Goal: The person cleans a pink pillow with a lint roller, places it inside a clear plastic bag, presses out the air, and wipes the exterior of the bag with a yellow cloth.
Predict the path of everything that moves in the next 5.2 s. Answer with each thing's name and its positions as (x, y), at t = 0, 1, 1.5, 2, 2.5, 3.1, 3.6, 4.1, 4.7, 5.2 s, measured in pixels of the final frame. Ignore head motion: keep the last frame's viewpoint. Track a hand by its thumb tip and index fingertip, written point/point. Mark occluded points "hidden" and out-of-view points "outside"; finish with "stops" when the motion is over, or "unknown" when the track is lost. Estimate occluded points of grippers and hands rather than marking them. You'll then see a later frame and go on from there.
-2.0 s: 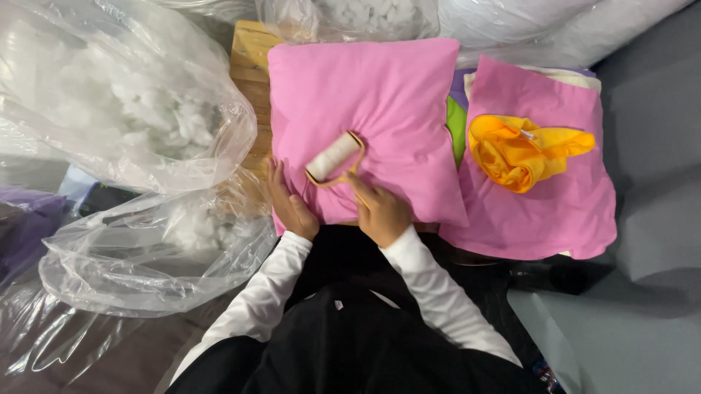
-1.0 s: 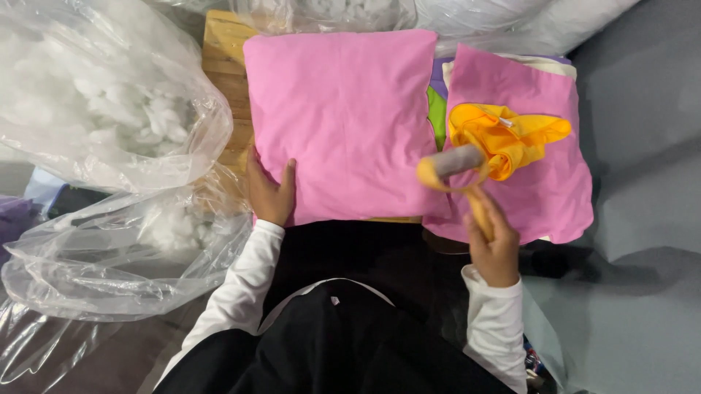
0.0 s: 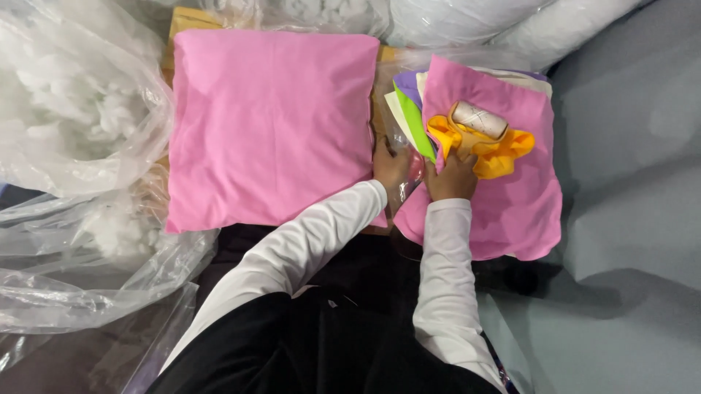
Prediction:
pink pillow: (274, 129) (274, 129) (274, 129) (274, 129) (268, 136) (361, 167) (426, 189) (434, 184) (434, 184) (426, 189)
clear plastic packaging bag: (401, 148) (412, 111) (267, 126) (265, 149) (257, 147) (351, 133) (290, 106) (279, 119) (278, 117) (259, 123)
left hand: (411, 144)/(390, 132) (406, 130)/(402, 146) (140, 119)/(134, 120) (149, 129)/(116, 103) (297, 190)/(262, 140) (265, 141)/(294, 124) (226, 109)/(248, 113) (355, 166)/(347, 151) (252, 126)/(255, 129) (255, 130)/(256, 97)
right hand: (428, 160)/(445, 157) (442, 154)/(484, 153) (410, 171)/(449, 150) (337, 220)/(352, 186) (328, 154)/(361, 122) (390, 196)/(395, 147) (452, 199)/(455, 186) (353, 178)/(370, 147) (373, 170)/(391, 164) (427, 171)/(460, 140)

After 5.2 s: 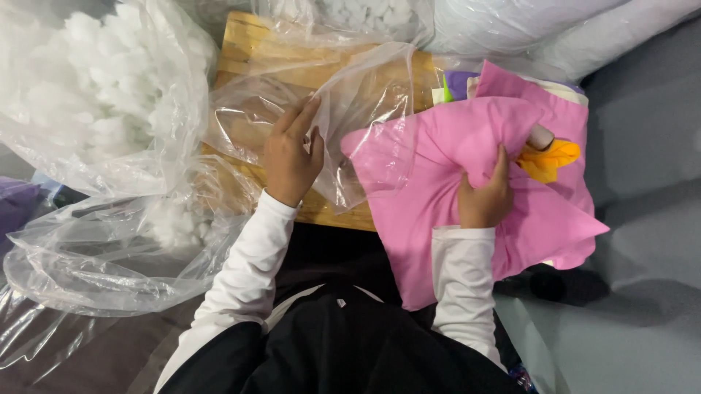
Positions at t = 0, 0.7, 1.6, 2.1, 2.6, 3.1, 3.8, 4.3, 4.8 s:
pink pillow: (466, 192) (513, 196) (428, 219) (415, 206) (405, 191) (383, 169) (369, 164) (369, 176) (361, 194)
clear plastic packaging bag: (318, 123) (316, 132) (309, 136) (325, 123) (311, 112) (348, 110) (328, 90) (333, 98) (338, 104)
left hand: (314, 129)/(320, 98) (385, 158)/(400, 129) (379, 173)/(400, 127) (374, 200)/(391, 168) (394, 130)/(403, 93) (428, 201)/(438, 190) (314, 174)/(302, 163) (299, 180)/(299, 171) (309, 195)/(312, 176)
right hand: (466, 174)/(504, 145) (520, 202)/(534, 173) (401, 190)/(408, 192) (407, 182)/(422, 145) (375, 163)/(382, 152) (394, 125)/(397, 104) (300, 151)/(324, 105) (345, 137)/(348, 115) (354, 173)/(353, 142)

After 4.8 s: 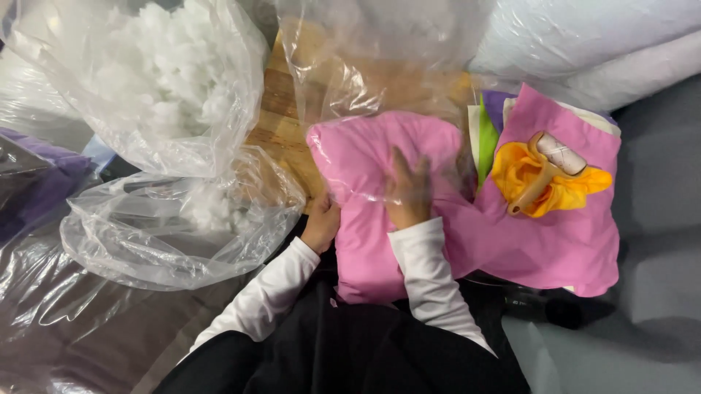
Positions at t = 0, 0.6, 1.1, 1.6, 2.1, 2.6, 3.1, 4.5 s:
pink pillow: (396, 197) (386, 161) (364, 103) (378, 146) (381, 156) (367, 132) (372, 116) (376, 115)
clear plastic packaging bag: (381, 109) (357, 105) (340, 78) (361, 103) (358, 108) (361, 112) (375, 123) (378, 126)
left hand: (343, 194)/(348, 176) (341, 206)/(329, 194) (343, 202)/(329, 179) (325, 213)/(309, 180) (433, 146)/(432, 149) (460, 188)/(452, 191) (371, 193)/(388, 168) (365, 133)/(355, 99)
right hand: (390, 176)/(395, 147) (330, 143)/(353, 91) (301, 78)/(336, 27) (326, 125)/(358, 85) (363, 128)/(366, 99) (353, 80)/(351, 58) (346, 77)/(382, 41) (402, 167)/(424, 140)

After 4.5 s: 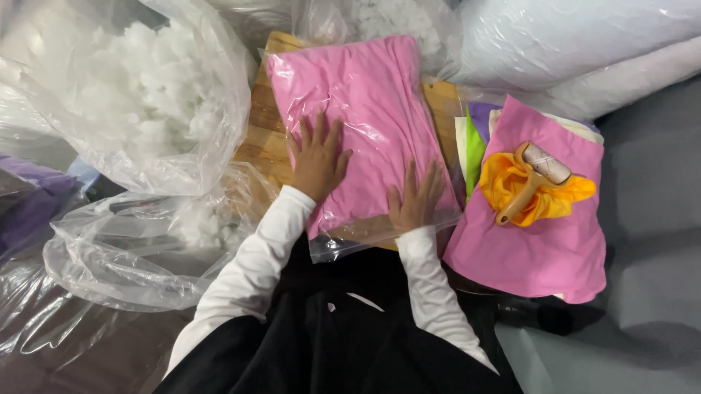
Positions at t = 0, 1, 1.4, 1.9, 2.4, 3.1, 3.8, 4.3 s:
pink pillow: (361, 134) (362, 131) (362, 131) (363, 136) (377, 145) (369, 147) (366, 140) (366, 140)
clear plastic packaging bag: (364, 144) (362, 139) (362, 139) (363, 145) (378, 151) (367, 157) (366, 148) (366, 148)
left hand: (351, 152)/(340, 118) (377, 140)/(366, 102) (369, 135)/(361, 103) (346, 270)/(321, 186) (322, 247)/(318, 222) (375, 151)/(367, 115) (373, 138)/(363, 108) (361, 175)/(343, 141)
right hand: (389, 185)/(409, 157) (377, 134)/(389, 107) (371, 132)/(382, 107) (425, 216)/(432, 198) (336, 260)/(341, 219) (374, 158)/(391, 129) (373, 145)/(386, 118) (380, 187)/(394, 159)

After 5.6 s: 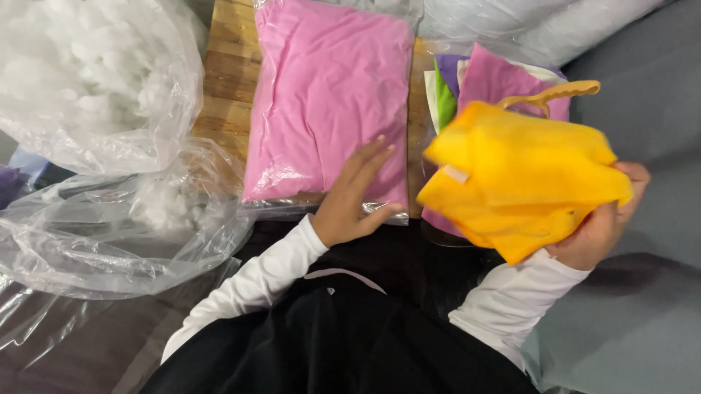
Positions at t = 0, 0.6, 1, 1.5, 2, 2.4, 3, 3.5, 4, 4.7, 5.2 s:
yellow cloth: (520, 177) (358, 159) (358, 167) (388, 188) (366, 176) (385, 90) (338, 112) (373, 69) (283, 148) (341, 52) (340, 82)
left hand: (400, 210)/(389, 148) (323, 126)/(278, 94) (348, 205)/(332, 185) (344, 183)/(363, 195) (311, 182)/(314, 164) (321, 89)/(331, 60) (291, 154)/(272, 126) (304, 151)/(285, 120) (301, 181)/(264, 140) (311, 179)/(262, 127) (314, 184)/(263, 127)
right hand: (605, 185)/(609, 174) (404, 160)/(421, 158) (398, 174)/(405, 171) (449, 175)/(432, 188) (422, 192)/(427, 175) (438, 96)/(427, 91) (351, 141)/(352, 114) (351, 74)/(354, 48) (268, 158)/(248, 144) (348, 32)/(343, 19) (334, 81)/(328, 65)

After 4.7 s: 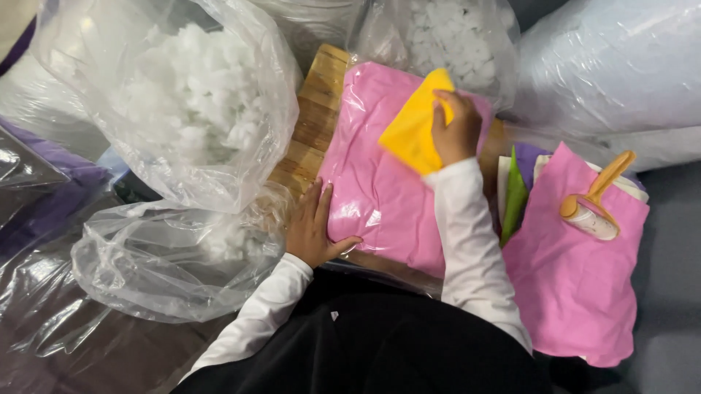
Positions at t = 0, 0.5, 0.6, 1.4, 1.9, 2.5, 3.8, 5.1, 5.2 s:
pink pillow: (400, 166) (400, 166) (400, 166) (400, 166) (400, 166) (400, 166) (447, 184) (427, 170) (427, 170)
clear plastic packaging bag: (398, 175) (398, 175) (398, 175) (398, 175) (398, 175) (398, 175) (442, 192) (424, 178) (424, 178)
yellow cloth: (422, 124) (413, 152) (458, 128) (356, 199) (475, 207) (369, 216) (519, 284) (445, 203) (474, 192)
left hand: (365, 241)/(331, 183) (366, 246)/(331, 183) (367, 246)/(332, 183) (362, 242)/(332, 184) (365, 245)/(334, 185) (353, 231)/(328, 183) (509, 311)/(522, 292) (400, 262)/(373, 203) (404, 265)/(378, 205)
right hand: (432, 106)/(431, 94) (407, 148)/(407, 135) (451, 113)/(461, 114) (349, 194)/(348, 175) (476, 209)/(480, 198) (360, 222)/(364, 203) (533, 285)/(543, 278) (443, 192)/(451, 175) (480, 178)/(486, 171)

